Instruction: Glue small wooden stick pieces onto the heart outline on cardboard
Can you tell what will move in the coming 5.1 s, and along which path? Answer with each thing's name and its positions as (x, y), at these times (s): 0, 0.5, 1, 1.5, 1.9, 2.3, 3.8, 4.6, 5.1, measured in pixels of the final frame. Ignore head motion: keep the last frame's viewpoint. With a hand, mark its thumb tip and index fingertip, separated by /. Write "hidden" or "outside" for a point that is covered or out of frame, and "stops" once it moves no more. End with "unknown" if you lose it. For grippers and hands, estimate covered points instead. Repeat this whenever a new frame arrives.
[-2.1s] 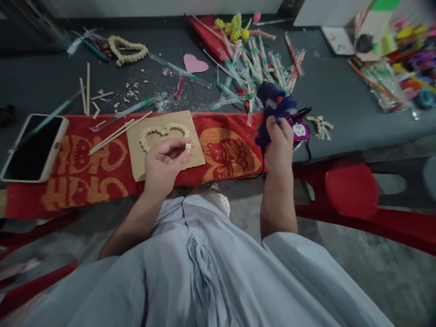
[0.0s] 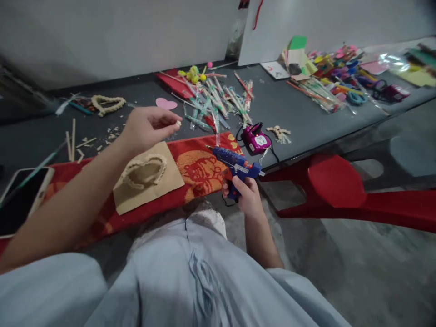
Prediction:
blue hot glue gun: (237, 166) (193, 188) (178, 197) (174, 195) (175, 194) (175, 193) (174, 194) (167, 188) (164, 187)
small wooden stick piece: (178, 124) (139, 182) (138, 188) (138, 190) (139, 190) (138, 190) (136, 191) (135, 185) (134, 186)
left hand: (178, 128)/(180, 120) (144, 187)/(141, 176) (141, 193)/(135, 185) (141, 198)/(129, 181) (140, 198)/(127, 192) (139, 197)/(127, 193) (137, 196)/(124, 194) (136, 187)/(127, 186) (136, 187)/(126, 187)
right hand: (232, 176)/(225, 180) (200, 203)/(191, 206) (185, 209)/(179, 210) (181, 206)/(177, 209) (181, 204)/(182, 213) (181, 203)/(185, 216) (181, 205)/(181, 210) (168, 195)/(178, 209) (164, 193)/(177, 209)

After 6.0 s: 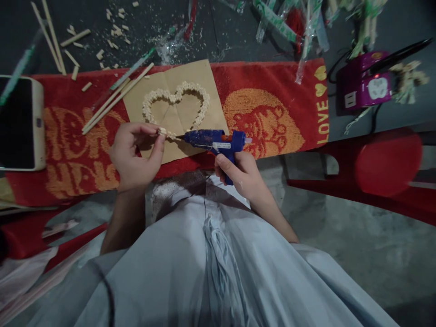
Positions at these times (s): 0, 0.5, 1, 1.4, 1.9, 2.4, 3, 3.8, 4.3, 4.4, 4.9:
blue hot glue gun: (217, 144) (217, 145) (217, 144) (217, 144) (266, 116) (249, 108) stops
small wooden stick piece: (162, 132) (162, 131) (163, 131) (162, 132) (160, 132) (166, 154) (175, 191) (173, 153) (172, 138) stops
left hand: (164, 135)/(152, 131) (163, 135)/(152, 131) (163, 136)/(152, 132) (162, 136)/(152, 131) (161, 137)/(151, 133) (170, 162)/(143, 146) (177, 192)/(153, 160) (172, 146)/(170, 134) (174, 143)/(156, 138) (175, 145)/(162, 139) (167, 139)/(174, 135)
right hand: (213, 154)/(220, 173) (214, 154)/(221, 173) (214, 154)/(221, 172) (214, 153)/(220, 171) (265, 135)/(253, 138) (210, 143)/(199, 129) (168, 198)/(168, 190) (185, 141)/(189, 142) (183, 142)/(186, 142) stops

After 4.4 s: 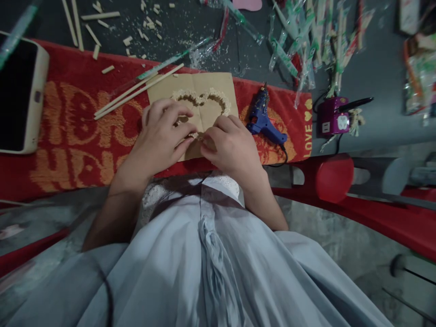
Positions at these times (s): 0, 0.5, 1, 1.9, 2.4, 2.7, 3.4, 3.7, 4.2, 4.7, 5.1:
left hand: (196, 142)/(187, 135) (190, 136)/(194, 133) (192, 138)/(193, 133) (191, 137)/(193, 134) (192, 138)/(194, 135) (191, 139)/(193, 136) (181, 139)/(194, 124) (174, 149)/(190, 136) (179, 152)/(192, 134) (181, 150)/(190, 136) (190, 139)/(193, 136)

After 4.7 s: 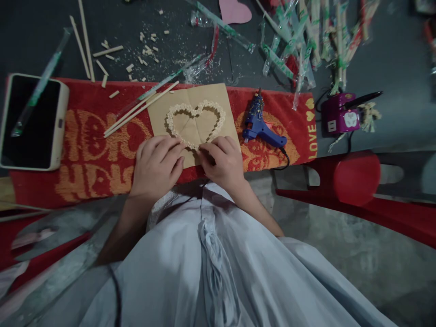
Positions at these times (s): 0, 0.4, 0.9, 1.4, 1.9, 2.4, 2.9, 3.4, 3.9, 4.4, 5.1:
left hand: (180, 159)/(188, 146) (188, 149)/(191, 145) (189, 148)/(191, 145) (187, 149)/(191, 145) (187, 149)/(191, 145) (185, 151)/(191, 145) (169, 149)/(181, 142) (160, 146)/(173, 145) (160, 148)/(173, 147) (161, 148)/(175, 147) (187, 148)/(191, 145)
right hand: (200, 148)/(199, 149) (198, 148)/(198, 149) (199, 149)/(197, 149) (198, 148)/(196, 150) (198, 148)/(197, 150) (213, 151)/(208, 146) (205, 152)/(199, 146) (203, 153)/(197, 149) (203, 153)/(198, 149) (203, 154)/(197, 150) (199, 148)/(197, 148)

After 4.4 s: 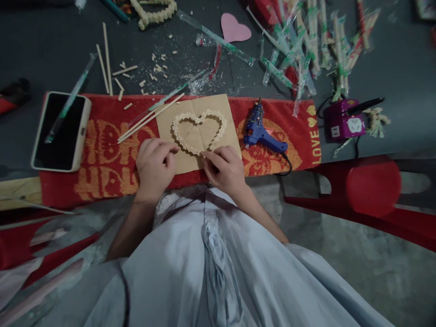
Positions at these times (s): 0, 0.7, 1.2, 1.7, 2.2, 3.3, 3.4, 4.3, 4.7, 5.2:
left hand: (167, 153)/(179, 152) (191, 153)/(195, 150) (191, 153)/(195, 152) (190, 153)/(195, 151) (191, 153)/(194, 151) (187, 153)/(190, 152) (185, 154)/(191, 152) (181, 154)/(192, 150) (187, 158)/(196, 153) (187, 158)/(198, 153)

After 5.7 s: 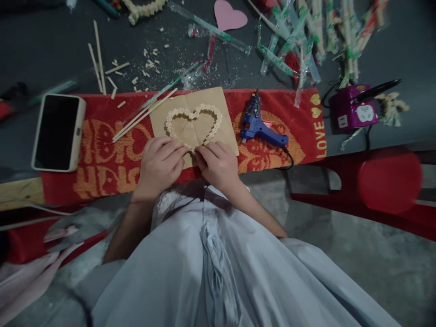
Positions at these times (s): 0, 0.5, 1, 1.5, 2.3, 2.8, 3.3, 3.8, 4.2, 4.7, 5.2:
left hand: (181, 154)/(191, 150) (180, 155)/(191, 149) (184, 156)/(193, 152) (180, 155)/(185, 150) (178, 160)/(186, 158) (175, 172)/(170, 177) (100, 160)/(100, 156) (93, 102)/(82, 103) (117, 117)/(109, 97) (126, 121)/(121, 118) (179, 162)/(191, 149)
right hand: (195, 151)/(196, 155) (195, 152)/(196, 153) (195, 151)/(196, 153) (195, 151)/(196, 151) (195, 152)/(195, 151) (199, 155)/(199, 150) (211, 157)/(209, 153) (218, 156)/(215, 153) (217, 149)/(215, 153) (219, 151)/(217, 156) (216, 154)/(215, 159)

